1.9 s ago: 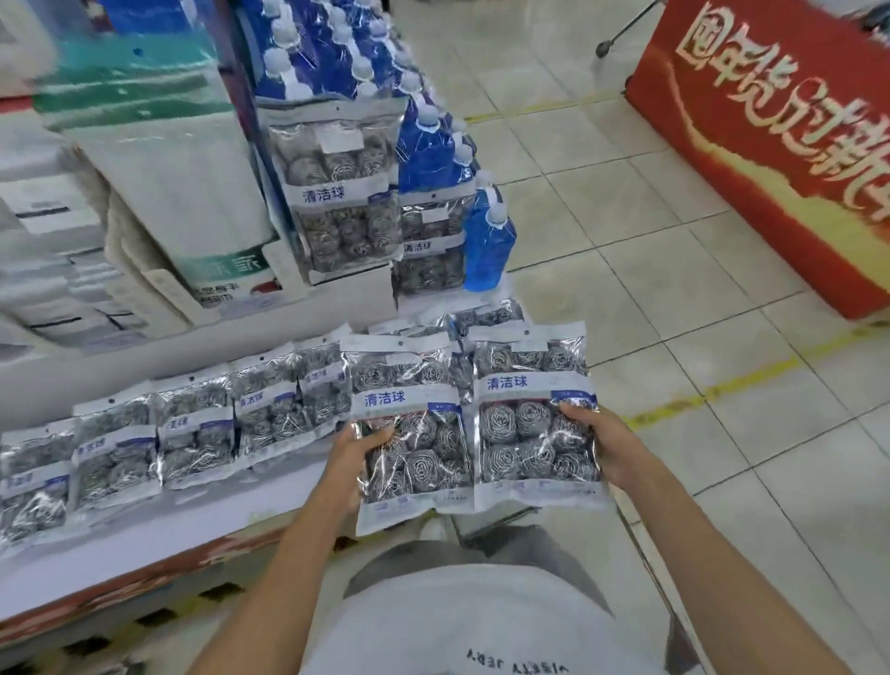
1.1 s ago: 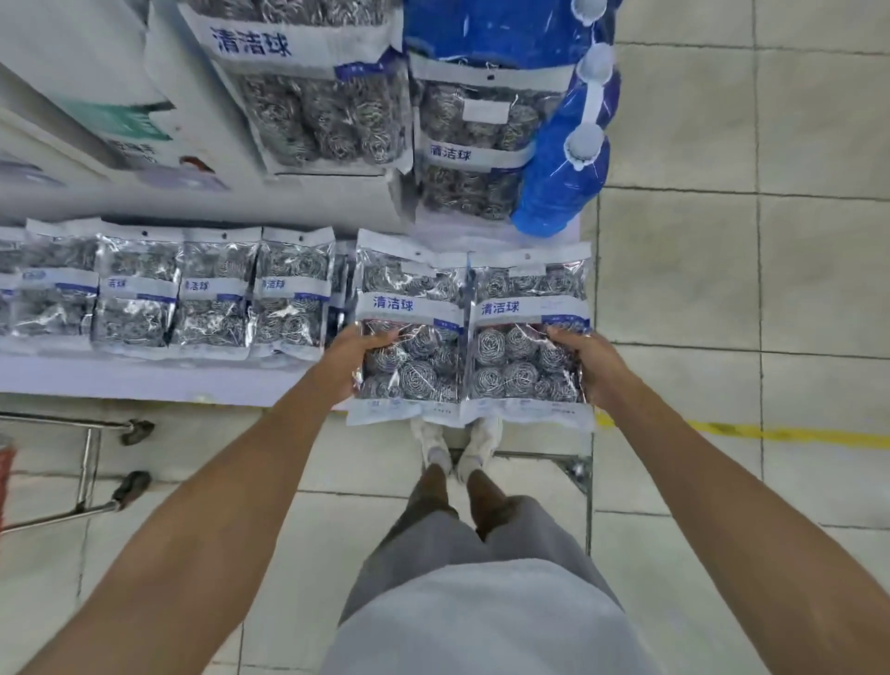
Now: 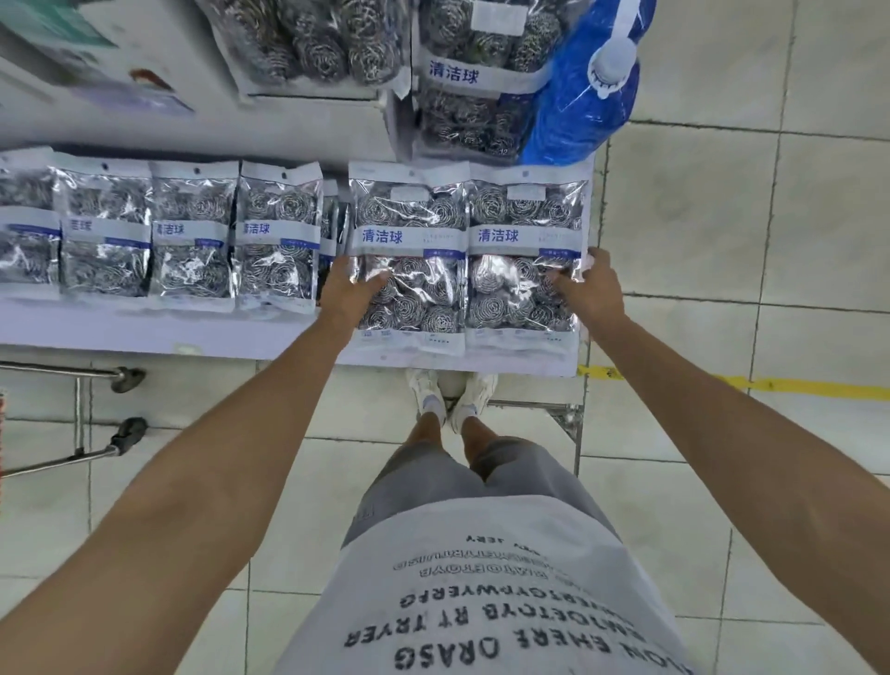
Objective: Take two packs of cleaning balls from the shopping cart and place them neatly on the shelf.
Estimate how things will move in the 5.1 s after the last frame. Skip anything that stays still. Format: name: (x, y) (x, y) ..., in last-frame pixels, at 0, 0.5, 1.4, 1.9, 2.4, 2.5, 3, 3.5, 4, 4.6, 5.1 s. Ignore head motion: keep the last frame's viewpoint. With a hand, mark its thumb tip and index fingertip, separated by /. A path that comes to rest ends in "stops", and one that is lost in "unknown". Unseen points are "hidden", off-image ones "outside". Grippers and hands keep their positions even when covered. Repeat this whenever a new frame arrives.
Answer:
pack of steel cleaning balls: (409, 256) (385, 279) stops
left hand: (389, 274)/(355, 255) (300, 335)/(274, 314) outside outside outside outside outside outside outside outside outside
right hand: (552, 274)/(588, 251) (439, 303)/(432, 267) outside outside outside outside outside outside outside outside outside

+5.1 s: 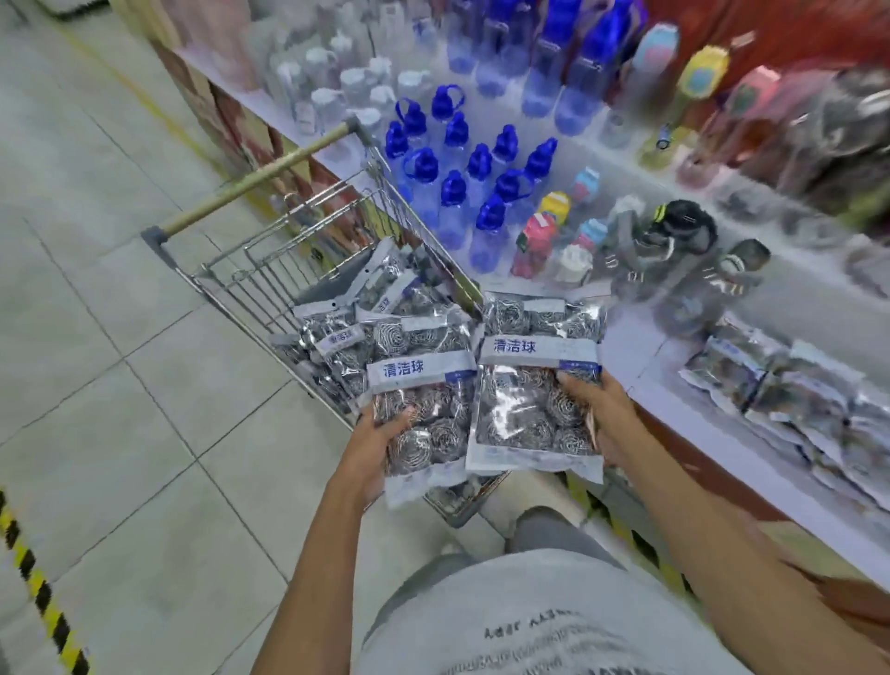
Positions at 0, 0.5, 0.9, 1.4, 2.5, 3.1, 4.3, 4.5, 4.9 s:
pack of steel cleaning balls: (423, 404) (613, 453) outside outside outside outside outside stops
pack of steel cleaning balls: (540, 381) (777, 514) outside outside outside outside outside stops
left hand: (415, 414)/(394, 395) (625, 478)/(598, 437) outside/(863, 560) outside outside outside outside outside outside
right hand: (554, 380)/(563, 364) (834, 533)/(830, 520) outside outside outside outside outside outside outside

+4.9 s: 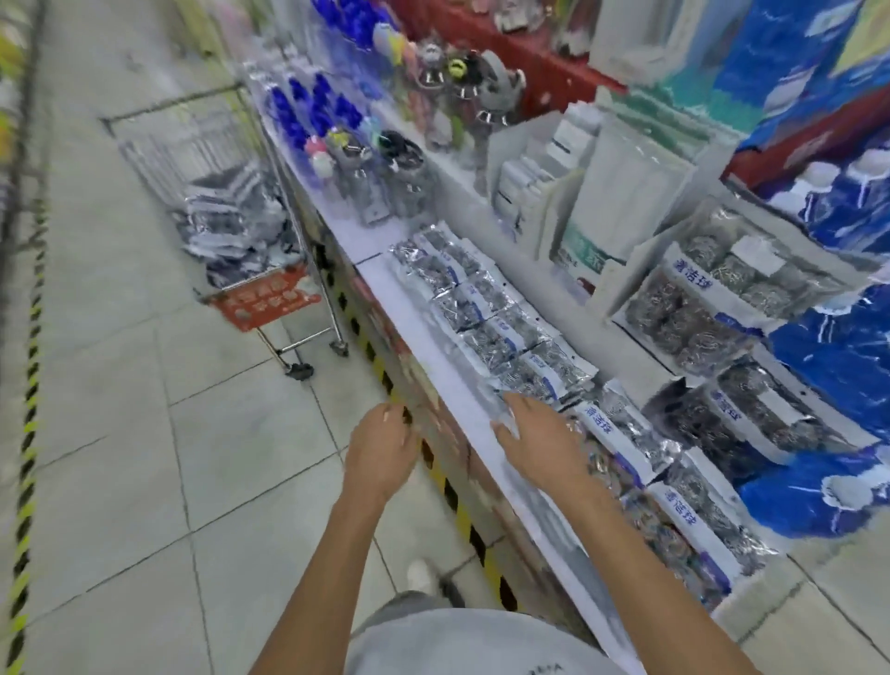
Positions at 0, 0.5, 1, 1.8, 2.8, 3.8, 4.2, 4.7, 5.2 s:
pack of steel cleaning balls: (216, 216) (216, 216) (216, 216) (216, 216) (217, 210) (186, 190) (182, 190) (240, 208) (317, 282)
pack of steel cleaning balls: (248, 195) (248, 195) (248, 195) (248, 195) (251, 187) (227, 166) (230, 174) (266, 216) (343, 340)
left hand: (410, 428)/(404, 415) (249, 402)/(237, 393) (215, 316)/(206, 310) (175, 238)/(174, 240) (211, 218)/(205, 220) (181, 195)/(175, 191) (167, 195)/(177, 200) (224, 213)/(239, 215) (289, 277)/(335, 276)
right hand: (495, 419)/(505, 393) (319, 368)/(330, 343) (284, 302)/(295, 290) (221, 207)/(231, 204) (257, 188)/(275, 184) (224, 165)/(254, 172) (232, 175)/(263, 182) (259, 213)/(311, 240) (340, 351)/(373, 374)

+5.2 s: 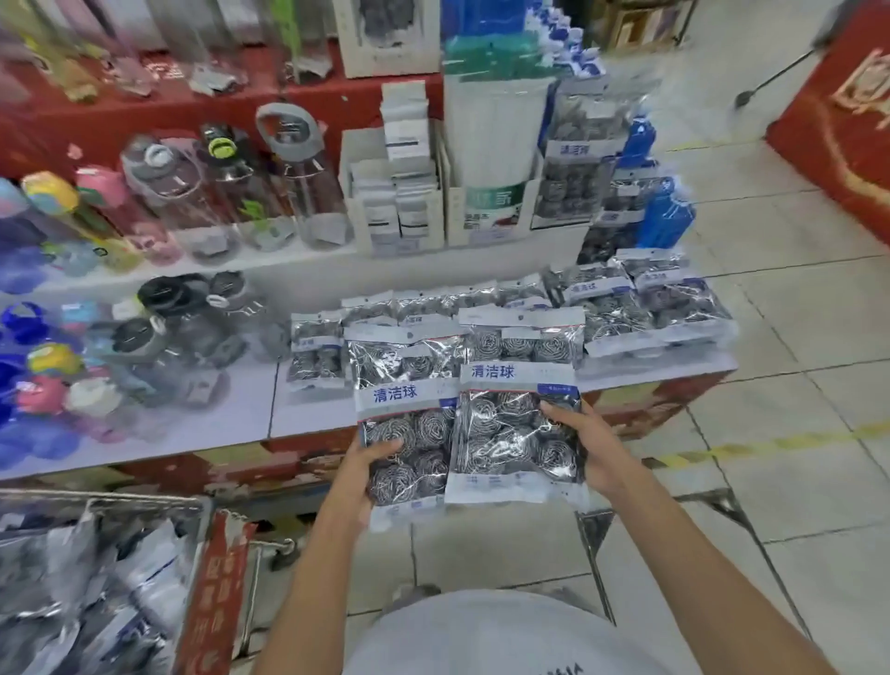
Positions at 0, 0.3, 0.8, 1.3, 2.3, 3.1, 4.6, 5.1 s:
pack of steel cleaning balls: (406, 420) (510, 374) (587, 308) (618, 289) (607, 287) (604, 294) stops
pack of steel cleaning balls: (519, 404) (622, 372) (694, 304) (710, 271) (674, 276) stops
left hand: (406, 439)/(374, 416) (506, 396)/(483, 374) (583, 323)/(552, 321) (615, 293)/(571, 312) (601, 291)/(558, 299) (586, 314)/(559, 316) (191, 657)/outside outside
right hand: (535, 408)/(545, 399) (637, 376)/(644, 374) (710, 312)/(708, 313) (720, 275)/(716, 277) (685, 273)/(692, 274) (650, 279)/(633, 272) (222, 535)/(201, 532) (6, 593)/(12, 575)

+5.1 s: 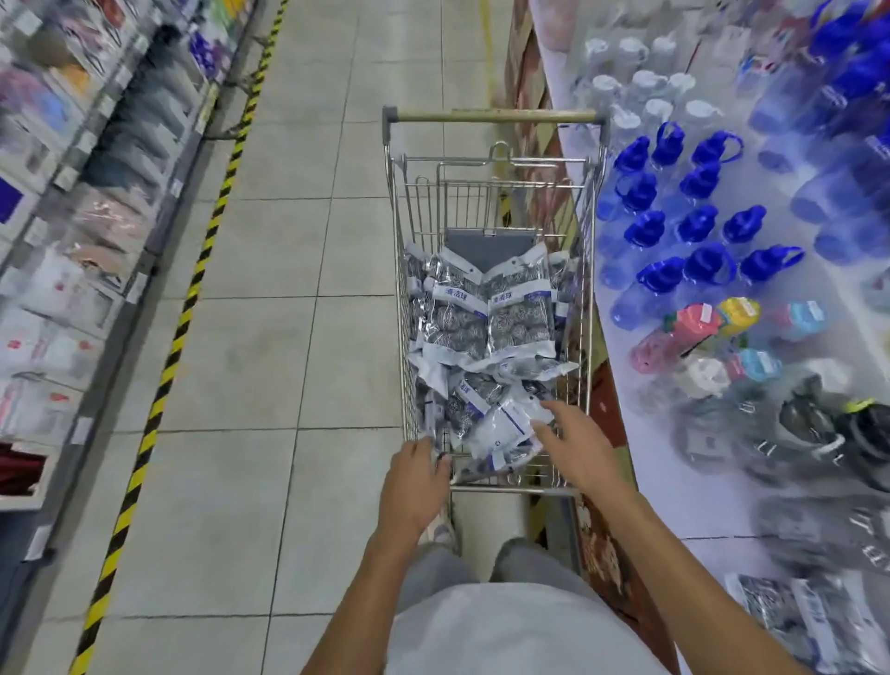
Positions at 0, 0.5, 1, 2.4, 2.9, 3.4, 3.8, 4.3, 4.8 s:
pack of steel cleaning balls: (456, 309) (456, 309) (459, 306) (466, 308) (530, 421) outside outside outside outside
pack of steel cleaning balls: (520, 306) (520, 306) (516, 306) (580, 335) (650, 540) outside outside outside hidden
left hand: (443, 457)/(432, 441) (452, 323)/(442, 313) (450, 320)/(439, 311) (462, 327)/(454, 316) (523, 443)/(516, 399) outside/(624, 631) outside outside outside
right hand: (533, 421)/(542, 402) (527, 314)/(542, 305) (524, 306)/(542, 304) (592, 353)/(605, 345) (667, 582)/(674, 568) outside outside outside unknown

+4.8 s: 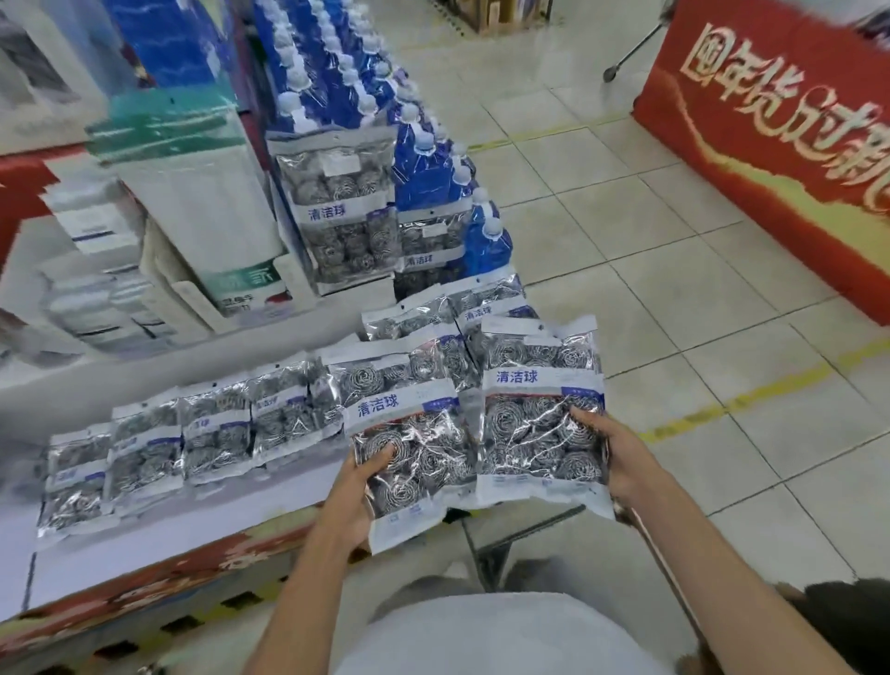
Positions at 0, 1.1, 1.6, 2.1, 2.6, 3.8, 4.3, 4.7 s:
pack of steel cleaning balls: (409, 437) (426, 331) (429, 332) (424, 332) (418, 332) hidden hidden hidden
pack of steel cleaning balls: (542, 413) (504, 309) (506, 308) (502, 309) (504, 301) hidden hidden hidden
left hand: (396, 453)/(382, 444) (418, 355)/(392, 363) (417, 347)/(380, 350) (408, 352)/(379, 351) (347, 424)/(317, 422) outside outside outside
right hand: (564, 414)/(563, 410) (517, 313)/(522, 313) (522, 308)/(529, 305) (526, 316)/(537, 302) (428, 355)/(414, 342) outside outside outside

